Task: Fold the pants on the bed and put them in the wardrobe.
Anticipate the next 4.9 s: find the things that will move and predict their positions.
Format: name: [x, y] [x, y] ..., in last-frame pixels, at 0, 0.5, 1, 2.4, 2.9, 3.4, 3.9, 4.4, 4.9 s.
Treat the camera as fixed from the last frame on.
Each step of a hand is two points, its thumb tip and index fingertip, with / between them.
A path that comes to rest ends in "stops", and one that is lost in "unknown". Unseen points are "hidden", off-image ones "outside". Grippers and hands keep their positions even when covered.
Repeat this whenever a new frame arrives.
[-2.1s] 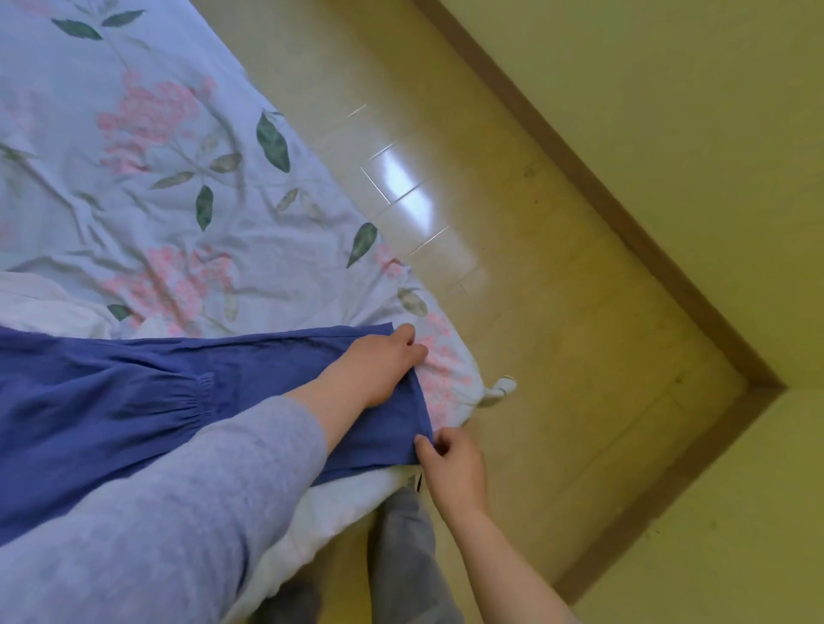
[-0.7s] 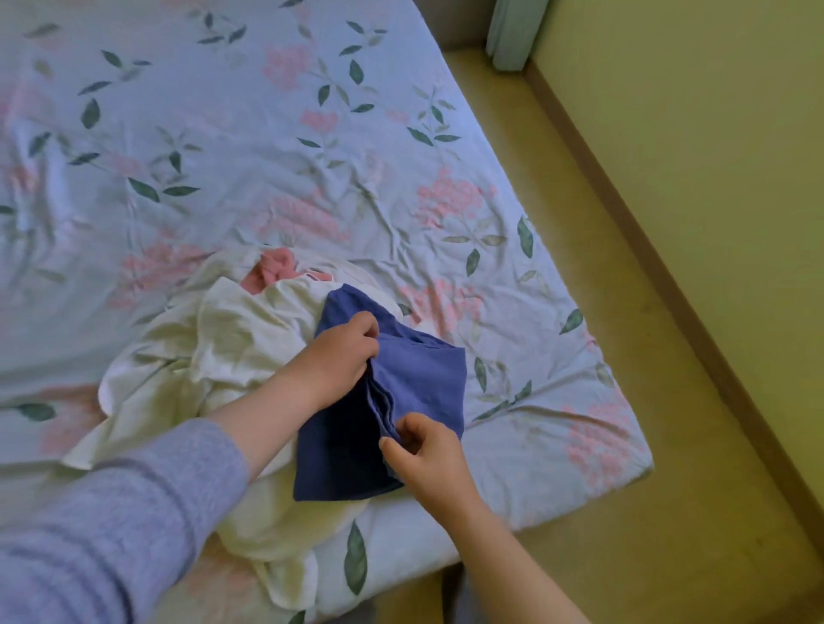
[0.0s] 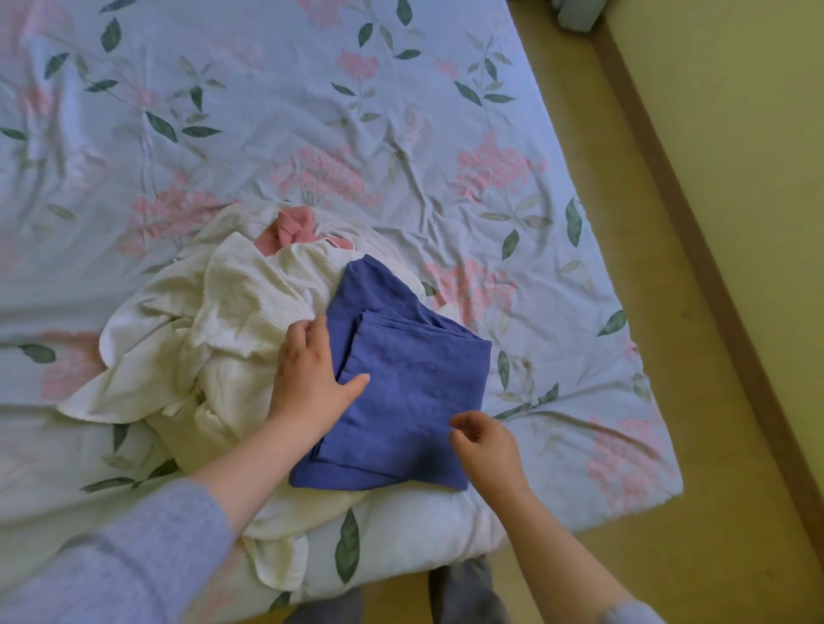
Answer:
left hand: [364, 375]/[320, 319] [358, 370]/[329, 377] [357, 353]/[354, 362] unknown
right hand: [456, 433]/[450, 421] [461, 398]/[471, 405] [476, 378]/[481, 377] unknown

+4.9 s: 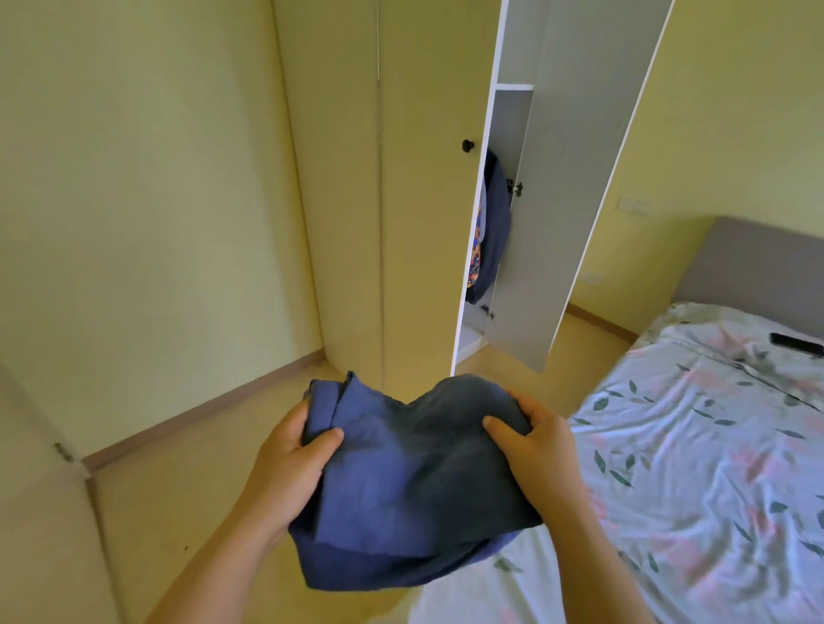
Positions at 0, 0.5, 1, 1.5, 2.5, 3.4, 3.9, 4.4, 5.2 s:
blue pants: [412, 480] [376, 369] [414, 339] [486, 324] [601, 248] [629, 199] [596, 143] [561, 97] [489, 53]
left hand: [340, 428]/[351, 407] [335, 329]/[345, 312] [392, 300]/[401, 289] [472, 291]/[483, 281] [586, 229]/[594, 221] [612, 178]/[619, 173] [581, 119]/[587, 116] [543, 66]/[551, 61] [474, 20]/[480, 10]
right hand: [489, 417]/[490, 394] [443, 337]/[446, 323] [474, 326]/[486, 315] [541, 322]/[548, 309] [639, 239]/[640, 236] [661, 185]/[669, 183] [625, 127]/[626, 111] [583, 73]/[584, 68] [513, 27]/[514, 31]

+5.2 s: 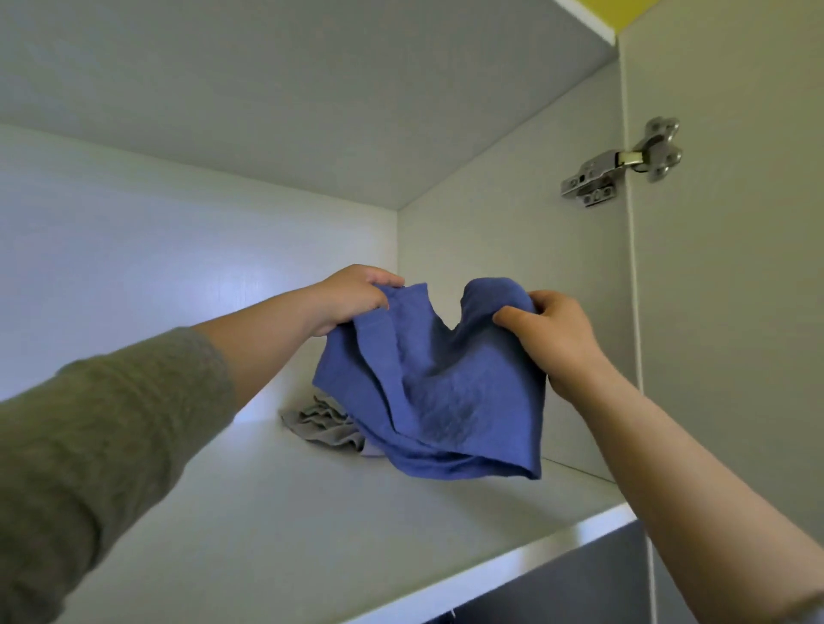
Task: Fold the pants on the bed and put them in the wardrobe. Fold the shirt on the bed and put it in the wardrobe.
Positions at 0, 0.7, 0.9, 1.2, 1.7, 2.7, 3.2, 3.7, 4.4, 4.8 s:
blue pants: [438, 386] [400, 358] [393, 419] [388, 417] [391, 429] [384, 418] [388, 411] [417, 399] [439, 436] [439, 436]
left hand: [380, 307]/[404, 284] [369, 307]/[382, 287] [366, 357]/[353, 353] [367, 374]/[358, 395] [367, 405]/[360, 387] [326, 357]/[320, 373] [361, 392]/[358, 398] [410, 396]/[396, 401] outside/[518, 588] unknown
right hand: [502, 317]/[509, 329] [452, 335]/[456, 336] [438, 391]/[435, 385] [437, 386]/[444, 381] [396, 384]/[409, 374] [399, 378]/[409, 366] [421, 402]/[423, 406] [448, 415]/[439, 398] [548, 613]/[543, 586] unknown

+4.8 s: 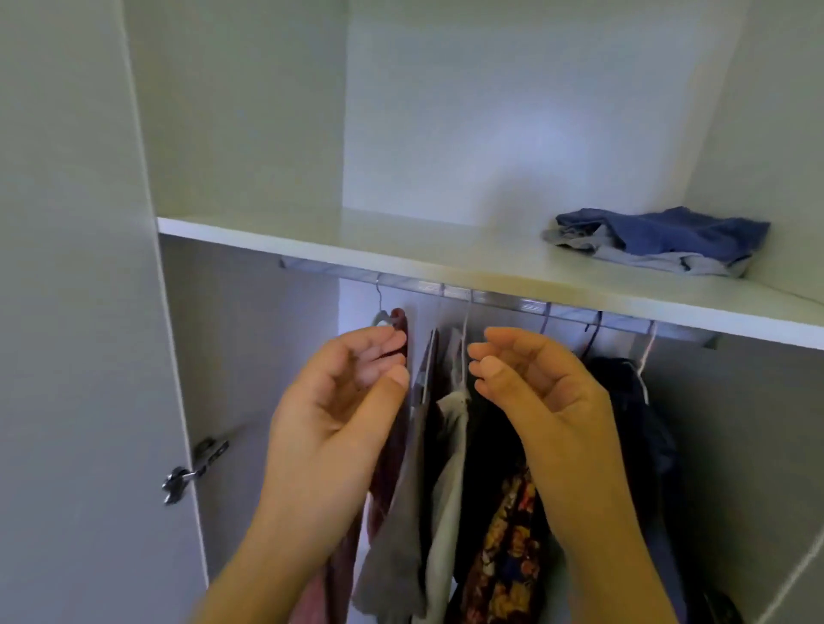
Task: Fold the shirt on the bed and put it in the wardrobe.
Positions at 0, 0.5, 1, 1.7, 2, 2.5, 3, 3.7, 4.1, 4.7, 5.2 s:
left hand: [401, 371]/[402, 341] outside unknown
right hand: [487, 365]/[485, 336] outside unknown

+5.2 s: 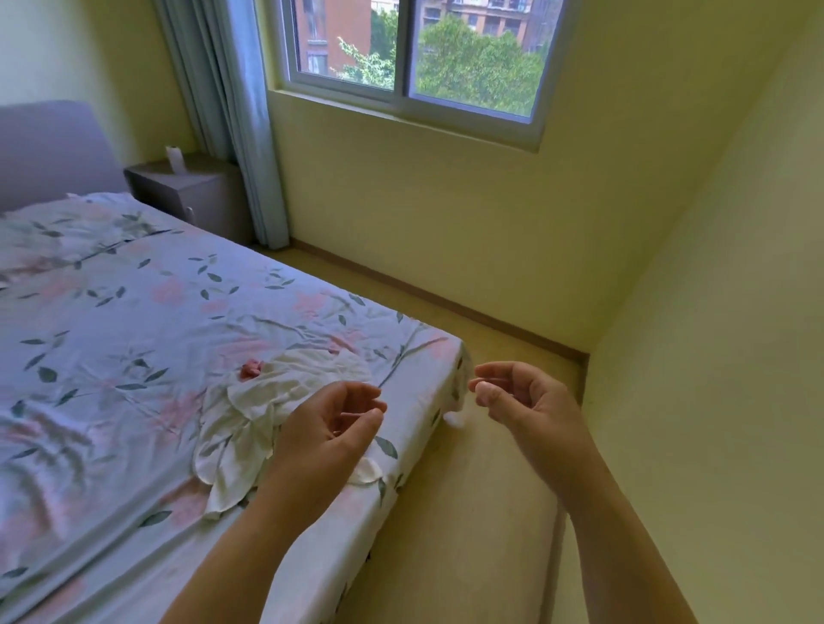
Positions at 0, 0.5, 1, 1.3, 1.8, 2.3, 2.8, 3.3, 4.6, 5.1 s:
white shirt: [264, 414] [264, 414] [264, 414] [264, 414] [264, 414] [264, 414] [312, 383] [304, 323] [323, 273] [296, 270]
left hand: [378, 411]/[382, 392] [339, 319]/[340, 307] [323, 301]/[321, 292] [336, 321]/[334, 315] [323, 380]/[314, 392] [321, 414]/[323, 414] [285, 346]/[290, 346] [253, 219]/[261, 218] [343, 175]/[296, 162] [288, 162]/[282, 160]
right hand: [478, 387]/[474, 370] [416, 293]/[413, 286] [386, 277]/[381, 276] [378, 285]/[373, 285] [359, 331]/[353, 333] [364, 353]/[358, 355] [360, 338]/[354, 340] [334, 277]/[329, 273] [289, 124]/[297, 148] [329, 178]/[319, 190]

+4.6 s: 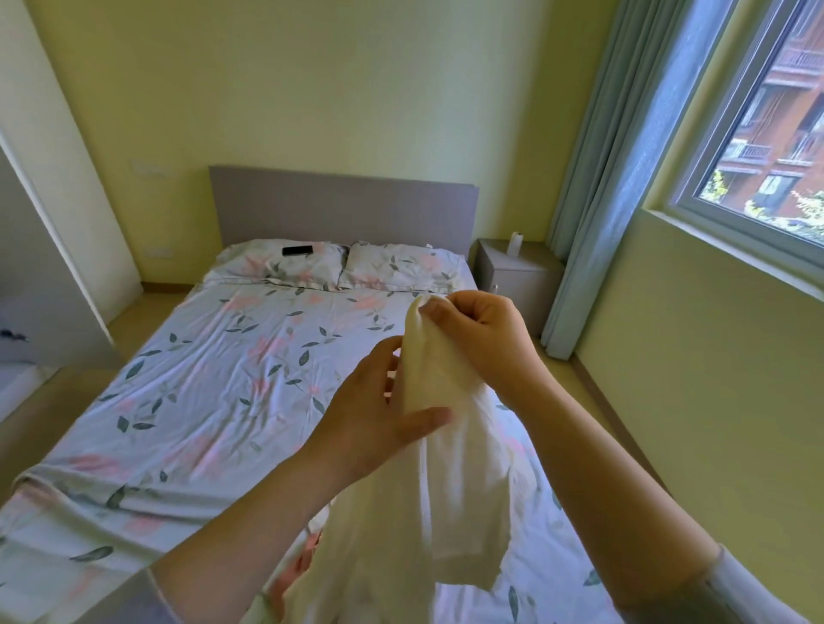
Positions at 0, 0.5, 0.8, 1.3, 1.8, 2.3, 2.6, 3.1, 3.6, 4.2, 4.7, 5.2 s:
white shirt: [418, 482] [396, 451] [381, 441] [388, 477] [372, 457] [359, 427] [376, 407] [392, 386] [358, 387] [337, 382] [331, 388] [417, 424]
left hand: [455, 411]/[420, 346] [402, 343]/[392, 338] [385, 328]/[375, 324] [422, 393]/[406, 315] [405, 328]/[403, 328] [394, 246]/[399, 246] [343, 255]/[327, 262] [333, 209]/[336, 219] [345, 201]/[359, 200] [343, 186]/[353, 188] [327, 199]/[336, 200] [347, 342]/[345, 345]
right hand: [426, 298]/[435, 329] [463, 388]/[463, 387] [442, 402]/[440, 416] [413, 338]/[421, 356] [464, 348]/[456, 346] [418, 410]/[445, 428] [494, 303]/[484, 332] [516, 220]/[486, 244] [507, 268]/[477, 272] [431, 334]/[409, 340] [429, 340]/[443, 372] [510, 255]/[513, 282]

